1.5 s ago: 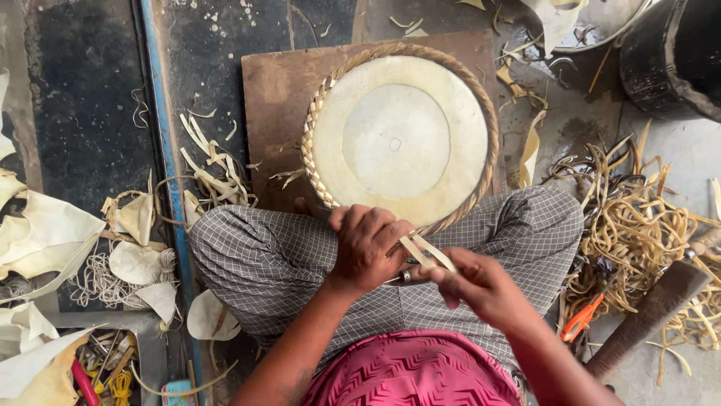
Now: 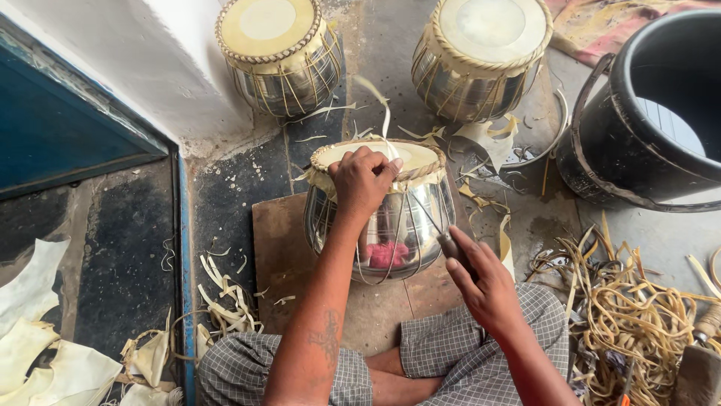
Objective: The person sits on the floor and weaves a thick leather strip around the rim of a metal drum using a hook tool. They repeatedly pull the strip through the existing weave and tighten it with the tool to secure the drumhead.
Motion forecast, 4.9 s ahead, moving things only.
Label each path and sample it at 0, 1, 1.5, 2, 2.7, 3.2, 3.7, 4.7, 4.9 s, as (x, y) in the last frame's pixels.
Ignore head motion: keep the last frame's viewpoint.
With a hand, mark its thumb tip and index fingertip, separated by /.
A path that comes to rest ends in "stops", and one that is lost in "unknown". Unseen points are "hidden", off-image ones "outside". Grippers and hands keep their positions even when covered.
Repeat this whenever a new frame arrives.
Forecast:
metal tabla drum with partly woven rim: (380, 203) (376, 196) (391, 229) (384, 264) (384, 264) (386, 266) (387, 265) (392, 231) (395, 231)
wooden-handled hook awl: (448, 245) (419, 225) (429, 307) outside (406, 371) (406, 371) (406, 371) (433, 324) (461, 343)
pale leather weaving strip: (384, 118) (368, 127) (412, 227) (436, 373) (400, 331) (391, 320) (396, 320) (427, 221) (429, 234)
left hand: (401, 164)/(387, 172) (384, 175)/(375, 180) (414, 274)/(413, 270) (401, 336)/(397, 332) (420, 360)/(416, 352) (399, 335)/(396, 331) (402, 337)/(399, 333) (421, 259)/(415, 240) (418, 243)/(418, 236)
right hand: (450, 261)/(454, 226) (419, 243)/(421, 212) (428, 331)/(435, 294) outside (433, 357)/(421, 334) (434, 354)/(426, 333) (421, 345)/(414, 329) (422, 309)/(427, 287) (452, 345)/(457, 338)

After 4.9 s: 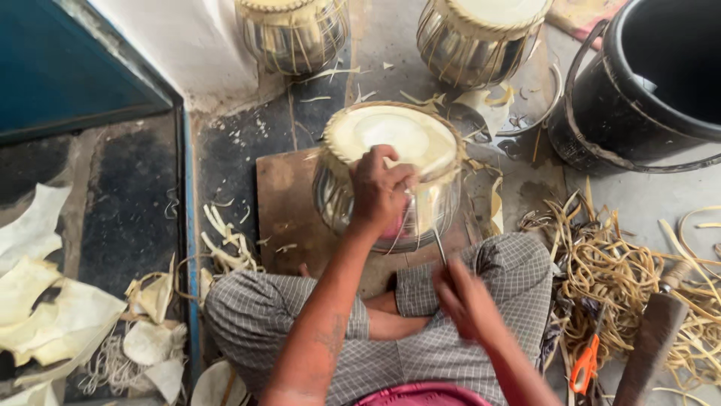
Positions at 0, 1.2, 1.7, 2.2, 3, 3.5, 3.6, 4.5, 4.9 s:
metal tabla drum with partly woven rim: (390, 169) (384, 188) (384, 190) (380, 185) (379, 158) (373, 151) (366, 149) (362, 177) (369, 188)
wooden-handled hook awl: (448, 273) (412, 313) (412, 313) (407, 314) (447, 218) (422, 198) (411, 187) (394, 247) (392, 281)
pale leather weaving strip: (422, 169) (465, 289) (460, 289) (437, 274) (407, 198) (380, 116) (368, 115) (373, 184) (403, 273)
left hand: (411, 178)/(411, 171) (419, 297)/(407, 260) (402, 265)/(404, 252) (416, 260)/(411, 248) (402, 157)/(394, 154) (399, 169)/(369, 155) (393, 168)/(361, 156) (388, 229)/(381, 227) (406, 282)/(396, 265)
right hand: (439, 278)/(444, 272) (420, 299)/(424, 296) (419, 278)/(426, 276) (427, 313)/(421, 305) (446, 242)/(451, 210) (428, 228)/(430, 199) (428, 219)/(416, 199) (399, 286)/(412, 249) (410, 286)/(406, 296)

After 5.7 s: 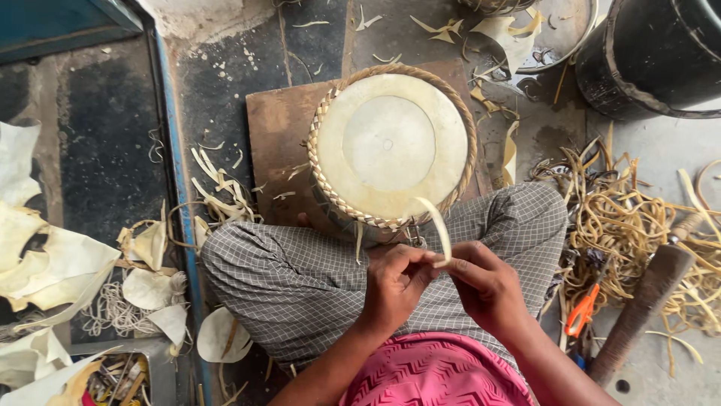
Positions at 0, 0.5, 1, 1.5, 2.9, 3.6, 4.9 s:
metal tabla drum with partly woven rim: (391, 150) (391, 150) (381, 148) (377, 147) (390, 119) (380, 149) (390, 124)
wooden-handled hook awl: (416, 239) (416, 239) (416, 239) (416, 239) hidden (440, 237) (415, 247)
pale leather weaving strip: (438, 228) (433, 239) (394, 196) (388, 208) (420, 214) (393, 220) (418, 219)
left hand: (439, 266)/(434, 257) (434, 257)/(430, 256) (397, 220)/(396, 210) (402, 219)/(397, 212) (405, 201)/(415, 197) (401, 225)/(402, 219) (412, 213)/(415, 196)
right hand: (451, 269)/(436, 258) (449, 260)/(446, 234) (446, 247)/(440, 237) (415, 224)/(413, 208) (428, 281)/(422, 274) (415, 240)/(420, 229) (438, 226)/(433, 226)

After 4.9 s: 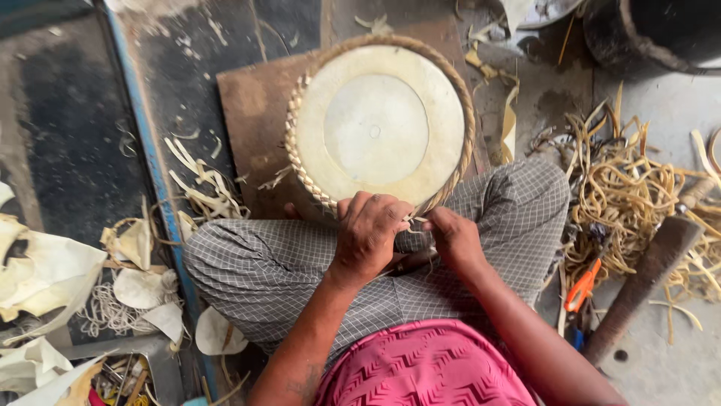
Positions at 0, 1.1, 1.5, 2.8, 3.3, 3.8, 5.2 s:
metal tabla drum with partly woven rim: (380, 130) (363, 124) (358, 112) (370, 127) stops
wooden-handled hook awl: (412, 261) (501, 146) (401, 109) (393, 145) (393, 145) (393, 145) (385, 163)
pale leather weaving strip: (415, 222) (419, 231) (419, 231) (388, 240) (396, 224) (420, 229) (373, 253)
left hand: (408, 221)/(411, 206) (391, 231)/(375, 211) (389, 224)/(375, 215) (380, 240)/(378, 241) (346, 248)/(351, 236) unknown
right hand: (436, 223)/(431, 223) (512, 135)/(507, 118) (408, 96)/(417, 85) (398, 262)/(395, 262) (386, 265)/(378, 253) (389, 253)/(383, 242) (367, 138)/(367, 122)

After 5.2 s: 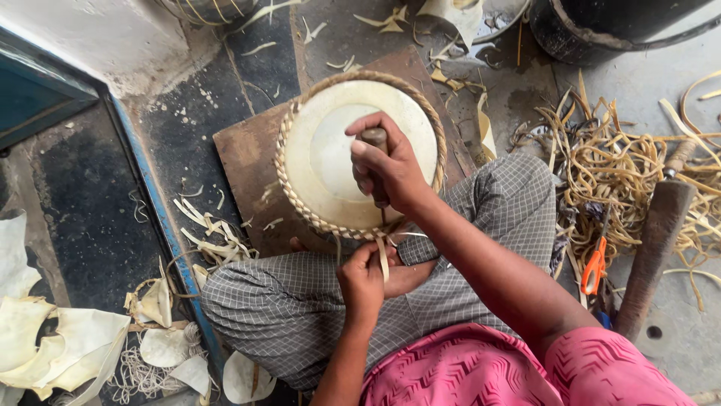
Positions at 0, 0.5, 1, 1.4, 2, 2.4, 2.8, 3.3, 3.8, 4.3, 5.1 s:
metal tabla drum with partly woven rim: (360, 155) (360, 157) (361, 150) (364, 154) (361, 154) (362, 156) (365, 149) (358, 145) (338, 147) (353, 140) (351, 131)
wooden-handled hook awl: (376, 167) (364, 171) (421, 271) (409, 271) (409, 271) (409, 271) (409, 271) (409, 271) (427, 265) (396, 125) (350, 164)
pale leather weaving strip: (383, 257) (386, 259) (385, 242) (388, 243) (396, 202) (384, 175) (405, 229) (423, 222) (434, 217) (434, 217) (403, 229)
left hand: (378, 250)/(385, 244) (380, 245)/(390, 233) (378, 232)/(380, 223) (386, 238)/(375, 223) (393, 236)/(372, 222) (397, 234)/(373, 224) (396, 233)/(384, 222) (387, 230)/(374, 217) (319, 245)/(306, 242) (391, 231)/(373, 219) (377, 224)/(363, 213)
right hand: (355, 148)/(352, 134) (351, 179)/(359, 141) (436, 259)/(411, 254) (413, 253)/(419, 236) (391, 226)/(386, 209) (386, 206)/(402, 209) (416, 249)/(425, 242) (444, 237)/(443, 230) (451, 287)/(429, 258) (432, 96)/(440, 79) (335, 165)/(333, 130)

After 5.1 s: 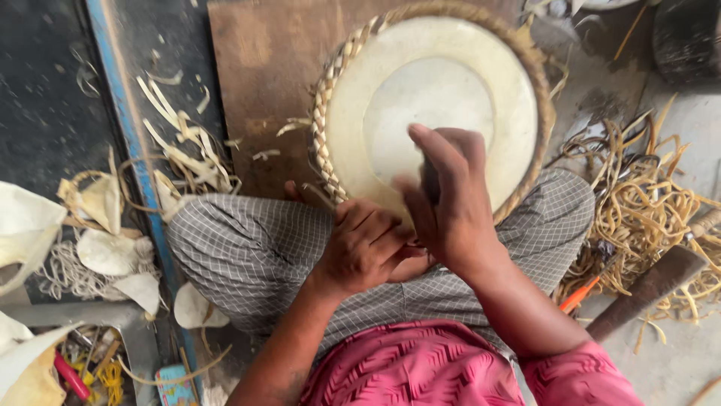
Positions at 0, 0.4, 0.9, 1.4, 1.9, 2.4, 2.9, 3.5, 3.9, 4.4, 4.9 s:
metal tabla drum with partly woven rim: (431, 120) (436, 128) (436, 128) (436, 128) (436, 128) (436, 128) (436, 128) (442, 131) (450, 134) (440, 124) (436, 130)
wooden-handled hook awl: (434, 186) (428, 187) (428, 187) (428, 187) (428, 187) (428, 187) (428, 187) (443, 181) (485, 325) (432, 270) hidden
pale leather weaving strip: (434, 245) (415, 244) (412, 268) (407, 265) (413, 259) (415, 261) (410, 252) (429, 264) (442, 234) (425, 226) (500, 239)
left hand: (424, 253)/(412, 235) (422, 287)/(407, 269) (409, 261)/(417, 264) (438, 291)/(441, 280) (418, 258)/(423, 253) (428, 262)/(423, 262) (428, 252)/(435, 245) (446, 260)/(426, 231) (430, 240)/(424, 230) (413, 231)/(418, 222) (420, 248)/(415, 234)
right hand: (413, 179)/(437, 139) (431, 275)/(430, 267) (449, 280)/(446, 281) (447, 297)/(448, 289) (495, 341)/(589, 336) (480, 290)/(494, 272) (457, 244)/(470, 219) (438, 163)/(443, 121) (483, 352)/(497, 336) (443, 261)/(454, 244) (449, 259)/(452, 237)

